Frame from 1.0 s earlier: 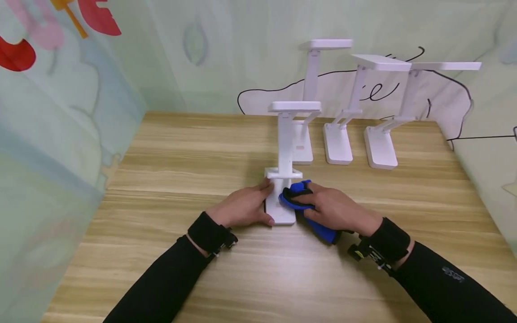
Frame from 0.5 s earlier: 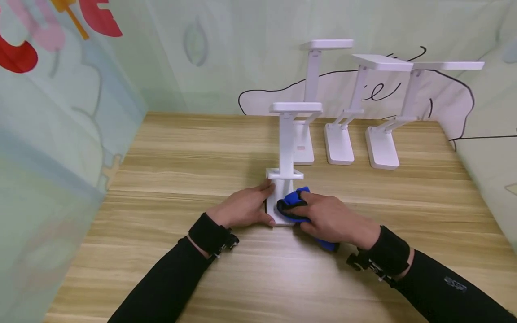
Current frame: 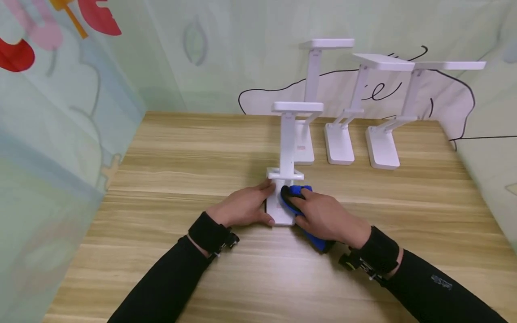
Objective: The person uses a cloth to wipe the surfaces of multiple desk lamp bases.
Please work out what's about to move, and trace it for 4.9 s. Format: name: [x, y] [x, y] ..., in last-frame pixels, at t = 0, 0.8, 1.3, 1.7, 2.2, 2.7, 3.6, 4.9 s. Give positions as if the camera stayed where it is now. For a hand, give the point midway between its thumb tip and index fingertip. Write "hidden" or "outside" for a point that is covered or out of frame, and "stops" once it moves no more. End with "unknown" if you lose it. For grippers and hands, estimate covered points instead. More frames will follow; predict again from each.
blue and black cloth: [305, 215] [309, 217] [299, 209] [306, 219] [315, 213] [308, 209] [311, 219] [309, 225]
right hand: [297, 206] [301, 203] [297, 214] [303, 230] [308, 217] [301, 201] [306, 205] [311, 232]

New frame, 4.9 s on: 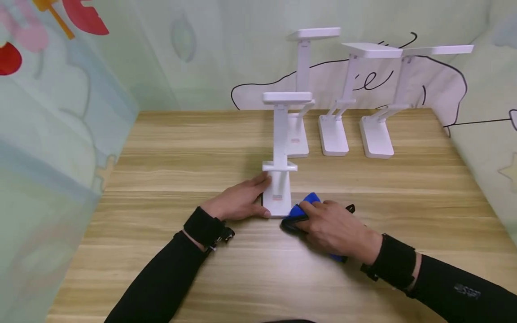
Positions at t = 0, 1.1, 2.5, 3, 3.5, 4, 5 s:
blue and black cloth: [305, 217] [309, 194] [265, 205] [258, 182] [271, 182] [279, 182] [256, 164]
left hand: [276, 195] [276, 195] [286, 184] [262, 184] [272, 181] [279, 182] [261, 163]
right hand: [307, 224] [303, 192] [278, 191] [300, 184] [293, 187] [298, 189] [288, 198]

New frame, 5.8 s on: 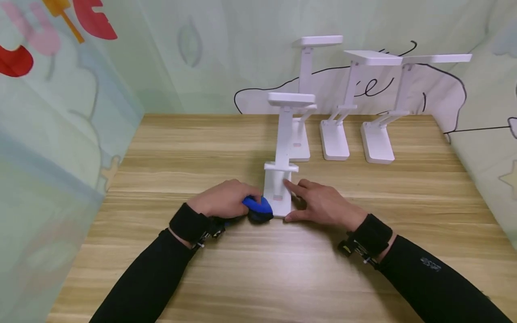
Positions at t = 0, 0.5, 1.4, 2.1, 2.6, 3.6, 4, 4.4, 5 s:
blue and black cloth: [256, 208] [269, 199] [265, 209] [261, 186] [260, 208] [297, 205] [310, 219] stops
white folding desk lamp: [282, 158] [281, 158] [281, 157] [281, 157] [280, 156] [278, 153] [278, 153] [276, 151] [253, 121]
left hand: [259, 203] [278, 205] [273, 213] [267, 186] [264, 211] [306, 195] [296, 203] [286, 199] [266, 170]
right hand: [290, 200] [289, 199] [290, 200] [290, 200] [289, 198] [301, 199] [326, 204] [332, 205] [328, 204]

